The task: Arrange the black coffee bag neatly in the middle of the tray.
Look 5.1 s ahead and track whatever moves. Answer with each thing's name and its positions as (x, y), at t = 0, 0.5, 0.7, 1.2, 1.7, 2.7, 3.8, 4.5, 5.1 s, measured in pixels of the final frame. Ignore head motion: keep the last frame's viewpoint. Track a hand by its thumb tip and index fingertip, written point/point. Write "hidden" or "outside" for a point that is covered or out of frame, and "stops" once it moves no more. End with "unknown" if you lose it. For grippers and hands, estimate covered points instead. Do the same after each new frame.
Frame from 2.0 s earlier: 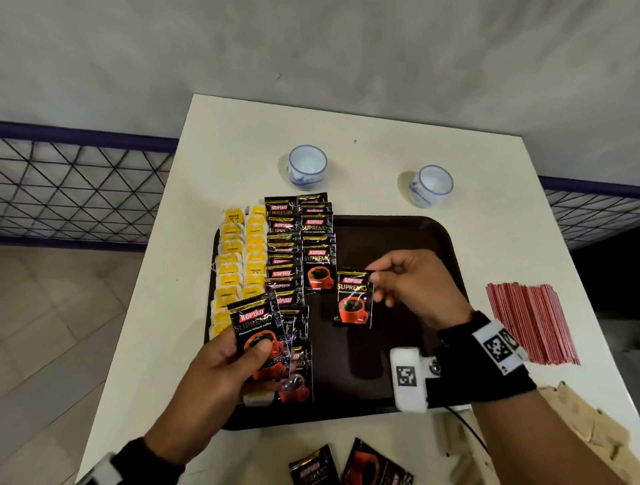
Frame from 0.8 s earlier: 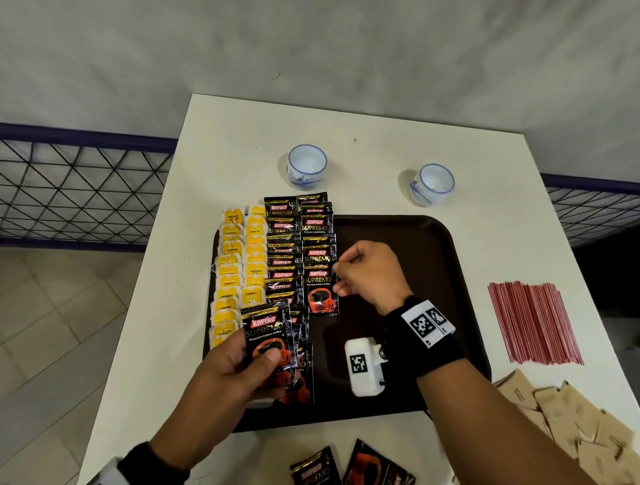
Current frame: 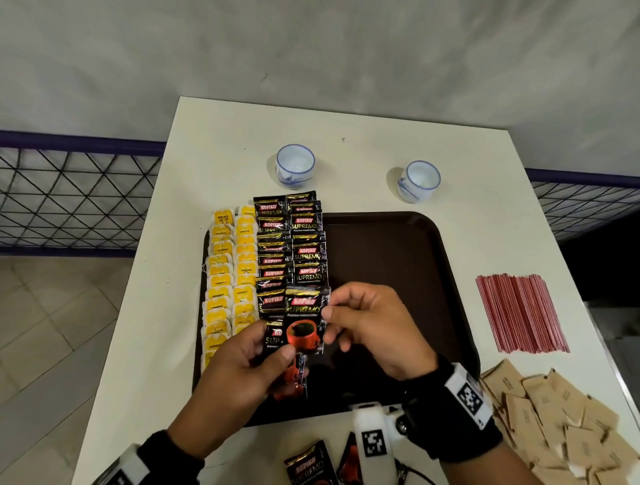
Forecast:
black Kopiko coffee sachet: (303, 320) (322, 302) (319, 300) (312, 301) (312, 298) (312, 298) (312, 298) (312, 298) hidden
black Kopiko coffee sachet: (274, 343) (267, 364) (268, 364) (269, 366) (279, 363) (321, 323) (316, 321) stops
black Kopiko coffee sachet: (352, 463) (352, 463) (352, 463) (352, 463) (352, 463) (352, 463) outside outside outside
black Kopiko coffee sachet: (310, 466) (310, 466) (310, 466) (310, 466) (310, 466) (310, 466) outside outside outside
left hand: (286, 350)/(293, 332) (259, 356)/(272, 348) (270, 357)/(274, 353) (264, 361)/(277, 357) (274, 355)/(269, 362) (267, 434)/(277, 407) outside outside outside
right hand: (323, 312)/(327, 310) (341, 297)/(343, 293) (337, 295)/(338, 292) (328, 293)/(330, 293) (329, 292)/(331, 294) (337, 315)/(339, 314) outside/(379, 462) outside/(377, 477) (408, 437)/(417, 421)

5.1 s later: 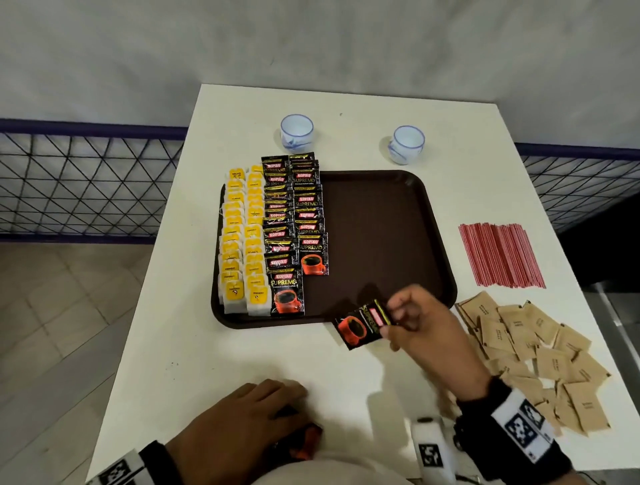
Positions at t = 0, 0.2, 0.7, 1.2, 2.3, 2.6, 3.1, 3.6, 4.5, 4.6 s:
black Kopiko coffee sachet: (363, 324) (366, 295) (332, 264) (311, 261) (308, 247) stops
black Kopiko coffee sachet: (298, 442) (289, 447) (276, 439) (274, 389) (314, 337) (342, 298) (325, 284) (315, 279) (313, 262) (313, 262)
black Kopiko coffee sachet: hidden hidden hidden (255, 404) (308, 305) (278, 306) (258, 325) (271, 325) (308, 307) (312, 309)
left hand: (288, 467)/(310, 443) (297, 455)/(303, 452) (286, 440)/(301, 429) (252, 402)/(289, 380) (310, 321)/(325, 276) (291, 303)/(284, 292) (250, 303)/(268, 290) (265, 305)/(272, 295) (305, 293)/(300, 276) (309, 293)/(305, 277)
right hand: (385, 332)/(391, 314) (383, 281)/(379, 274) (350, 250)/(347, 248) (327, 247)/(330, 245) (315, 340)/(325, 309) (356, 299)/(352, 288) (338, 276)/(335, 267) (329, 270)/(326, 260) (324, 295)/(324, 287) (325, 298)/(326, 296)

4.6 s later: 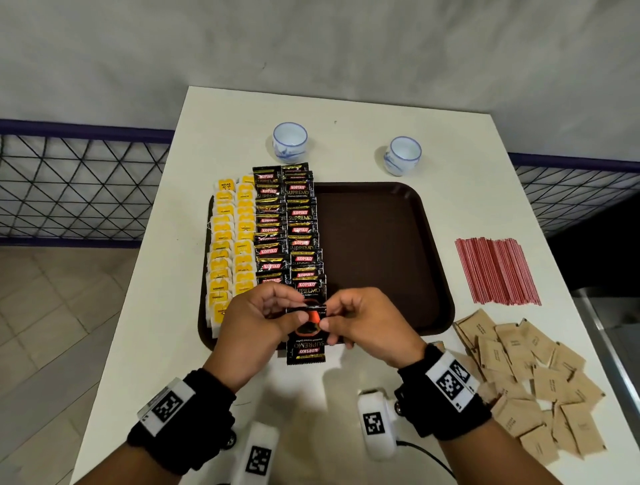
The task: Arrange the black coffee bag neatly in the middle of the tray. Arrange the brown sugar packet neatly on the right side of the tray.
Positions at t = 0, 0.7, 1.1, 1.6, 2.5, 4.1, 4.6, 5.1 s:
dark brown tray: (323, 262) (323, 262) (323, 262) (323, 262) (323, 262) (260, 339) (263, 340) (265, 342)
black Kopiko coffee sachet: (307, 335) (317, 311) (319, 305) (305, 310) (317, 301) (244, 415) stops
left hand: (303, 317)/(299, 301) (203, 305)/(207, 298) (208, 301)/(208, 294) (297, 306)/(313, 302) (312, 272)/(323, 268) unknown
right hand: (321, 323)/(321, 320) (332, 299)/(333, 302) (335, 294)/(336, 298) (330, 309)/(334, 274) (332, 314)/(337, 313) (408, 372)/(410, 373) unknown

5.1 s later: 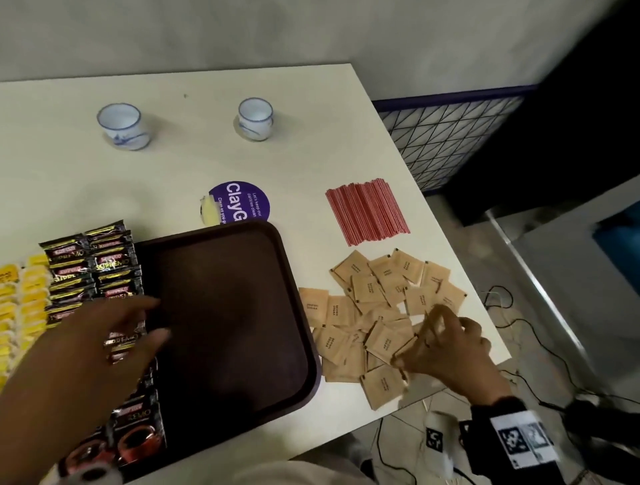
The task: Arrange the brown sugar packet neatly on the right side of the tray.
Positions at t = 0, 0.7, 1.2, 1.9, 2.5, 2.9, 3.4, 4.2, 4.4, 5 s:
bunch of brown sugar packets: (391, 299) (395, 304) (393, 295) (382, 281) (378, 273) (380, 270) (387, 274) (389, 267) (394, 266) (346, 259)
brown sugar packet: hidden hidden hidden hidden (413, 398) (413, 398) (422, 400) hidden hidden (253, 282)

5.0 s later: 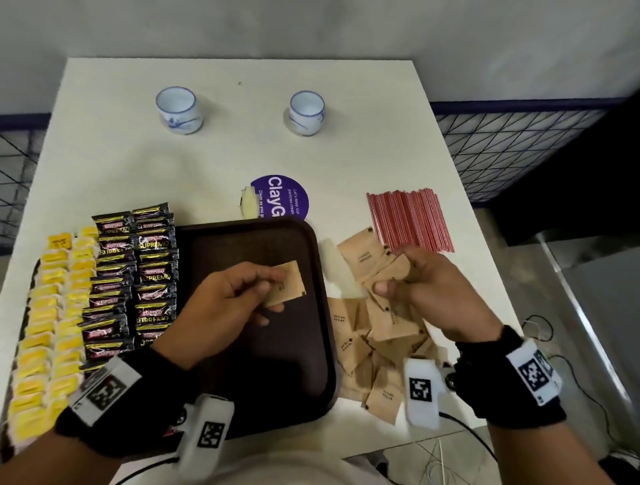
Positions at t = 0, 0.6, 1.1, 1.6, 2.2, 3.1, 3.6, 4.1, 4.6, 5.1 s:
bunch of brown sugar packets: (382, 275) (221, 270) (182, 274) (163, 280) (129, 284) (111, 295) (113, 295) (117, 293) (119, 293) (123, 286)
brown sugar packet: (283, 284) (235, 325) hidden hidden hidden hidden hidden hidden hidden hidden
brown sugar packet: hidden hidden hidden (104, 271) (123, 236) (142, 227) (145, 228) (146, 227) (143, 227) (90, 209)
left hand: (263, 284)/(283, 279) (232, 323)/(232, 278) (146, 262)/(160, 240) (141, 263)/(156, 251) (122, 282)/(123, 257) (102, 296)/(103, 270) (106, 296)/(106, 270) (109, 294)/(109, 269) (111, 294)/(113, 269) (115, 283)/(116, 258)
right hand: (377, 288)/(383, 276) (217, 276)/(221, 265) (191, 282)/(188, 277) (180, 282)/(185, 259) (205, 228)/(198, 226) (202, 215)/(197, 217) (207, 216)/(200, 217) (207, 213)/(201, 216) (205, 214)/(197, 218) (167, 228)/(178, 227)

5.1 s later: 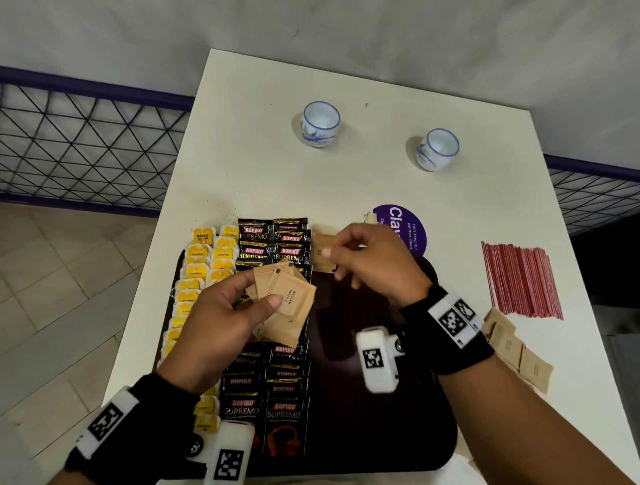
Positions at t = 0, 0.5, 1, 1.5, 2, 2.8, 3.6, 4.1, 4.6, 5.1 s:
bunch of brown sugar packets: (283, 302) (288, 296) (270, 301) (272, 303) (274, 305) (296, 296) (283, 303) (281, 304) (283, 306) (287, 306)
brown sugar packet: (290, 295) (325, 265) (339, 257) (327, 264) (323, 262) (324, 253) stops
brown sugar packet: hidden (284, 281) (265, 285) (267, 288) (270, 289) (293, 278) (348, 276) (329, 279) (325, 277) (324, 274)
left hand: (276, 298)/(279, 274) (288, 305)/(289, 273) (270, 310)/(269, 276) (271, 312)/(271, 279) (272, 313)/(273, 281) (296, 303)/(295, 270) (281, 313)/(280, 275) (279, 315)/(276, 277) (282, 318)/(278, 279) (286, 317)/(283, 278)
right hand: (325, 251)/(332, 251) (331, 272)/(336, 266) (354, 254)/(353, 248) (343, 247)/(331, 247) (337, 240)/(325, 243) (306, 291)/(318, 278) (356, 271)/(360, 251) (342, 268)/(340, 263) (332, 259)/(327, 256) (334, 258)/(327, 254)

